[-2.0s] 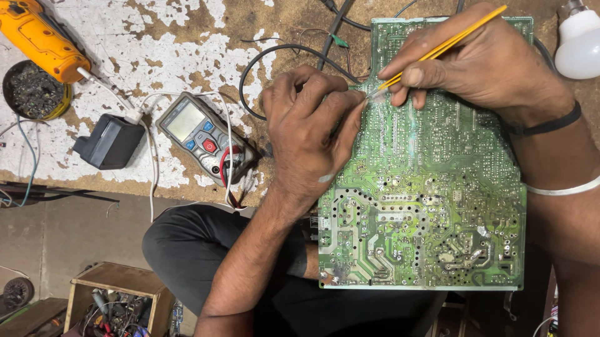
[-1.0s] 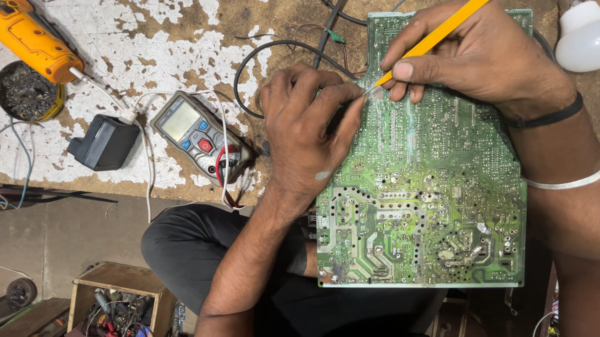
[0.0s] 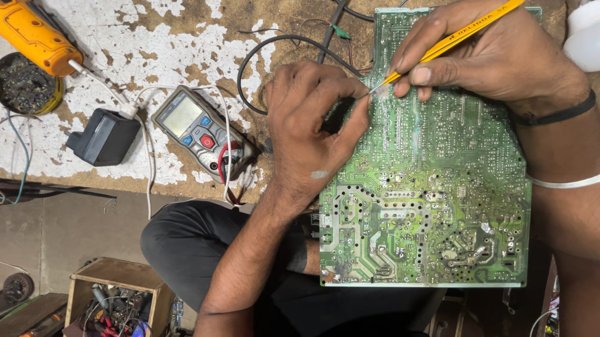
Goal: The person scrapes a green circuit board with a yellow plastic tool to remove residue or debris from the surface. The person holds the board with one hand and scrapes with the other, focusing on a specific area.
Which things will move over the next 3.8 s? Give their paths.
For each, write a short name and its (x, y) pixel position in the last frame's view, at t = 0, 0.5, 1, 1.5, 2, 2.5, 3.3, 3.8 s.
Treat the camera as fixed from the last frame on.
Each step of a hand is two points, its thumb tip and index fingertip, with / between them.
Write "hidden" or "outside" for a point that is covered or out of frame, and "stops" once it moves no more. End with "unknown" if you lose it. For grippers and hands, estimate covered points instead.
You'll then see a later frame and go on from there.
yellow tweezers: (450, 42) (447, 33) (446, 40) (444, 38) (440, 44) (443, 38) (438, 43) (435, 50)
left hand: (365, 102)/(357, 93) (364, 101)/(355, 94) (351, 91)/(347, 68) (350, 90)/(353, 72) stops
right hand: (413, 76)/(405, 65) (419, 60)/(407, 44) (404, 77)/(399, 63) (404, 73)/(395, 63) (400, 76)/(390, 66) (403, 73)/(391, 60) (401, 71)/(390, 58) (401, 75)/(386, 66)

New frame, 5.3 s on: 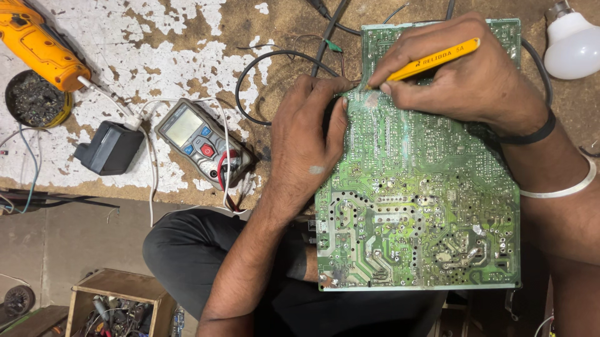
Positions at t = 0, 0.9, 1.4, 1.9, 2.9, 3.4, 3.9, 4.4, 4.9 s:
yellow tweezers: (424, 64) (423, 65) (424, 64) (421, 64) (455, 1) (430, 44) (416, 63) (419, 56) (419, 58)
left hand: (343, 103)/(346, 85) (344, 103)/(346, 85) (343, 104)/(346, 85) (343, 104)/(346, 86) (360, 113)/(359, 95) (339, 109)/(338, 84) stops
right hand: (391, 92)/(378, 82) (389, 93)/(376, 82) (390, 93)/(377, 83) (390, 94)/(377, 83) (420, 20)/(413, 17) (390, 77)/(383, 62) (380, 96)/(374, 84) (384, 89)/(378, 79) (387, 92)/(379, 81)

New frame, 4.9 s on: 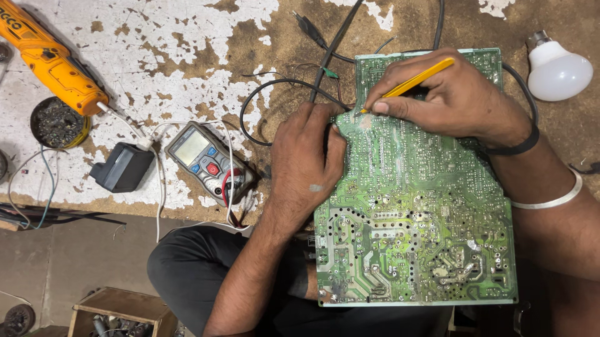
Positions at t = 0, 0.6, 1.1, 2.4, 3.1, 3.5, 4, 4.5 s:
yellow tweezers: (409, 85) (410, 91) (417, 107) (415, 108) (415, 108) (413, 107) (415, 100) (435, 67)
left hand: (334, 131)/(337, 112) (336, 130)/(338, 112) (338, 130)/(338, 112) (338, 130)/(338, 112) (337, 130)/(337, 113) (337, 130)/(337, 114) (337, 131)/(341, 107) (356, 141)/(352, 130)
right hand: (380, 116)/(373, 105) (382, 120)/(374, 111) (386, 131)/(374, 117) (384, 127)/(373, 118) (384, 127)/(373, 118) (384, 125)/(374, 116) (385, 117)/(375, 108) (390, 80)/(391, 74)

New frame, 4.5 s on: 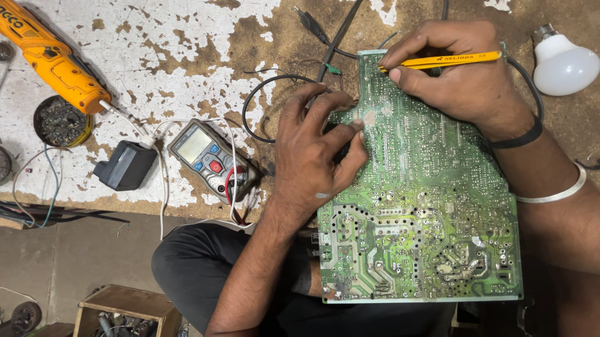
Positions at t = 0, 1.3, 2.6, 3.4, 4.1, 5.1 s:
yellow tweezers: (439, 61) (415, 104) (416, 95) (415, 95) (414, 99) (417, 99)
left hand: (357, 138)/(354, 126) (335, 127)/(333, 109) stops
right hand: (393, 75)/(394, 68) (386, 123)/(373, 114) (380, 123)/(375, 108) (380, 121)/(374, 106) (380, 124)/(374, 110) (387, 122)/(375, 110)

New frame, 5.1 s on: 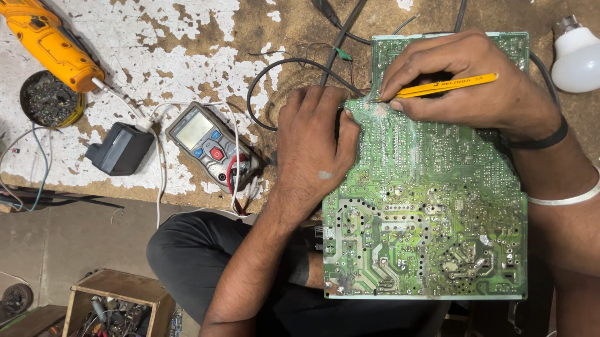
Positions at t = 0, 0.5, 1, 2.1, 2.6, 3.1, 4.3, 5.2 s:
yellow tweezers: (436, 88) (434, 90) (431, 92) (432, 93) (429, 96) (428, 97) (436, 80) (430, 91)
right hand: (401, 112)/(389, 98) (404, 112)/(387, 98) (404, 113)/(386, 101) (394, 116)/(383, 100) (395, 118)/(383, 104) (393, 122)/(382, 106) (408, 102)/(394, 95) (398, 114)/(385, 102)

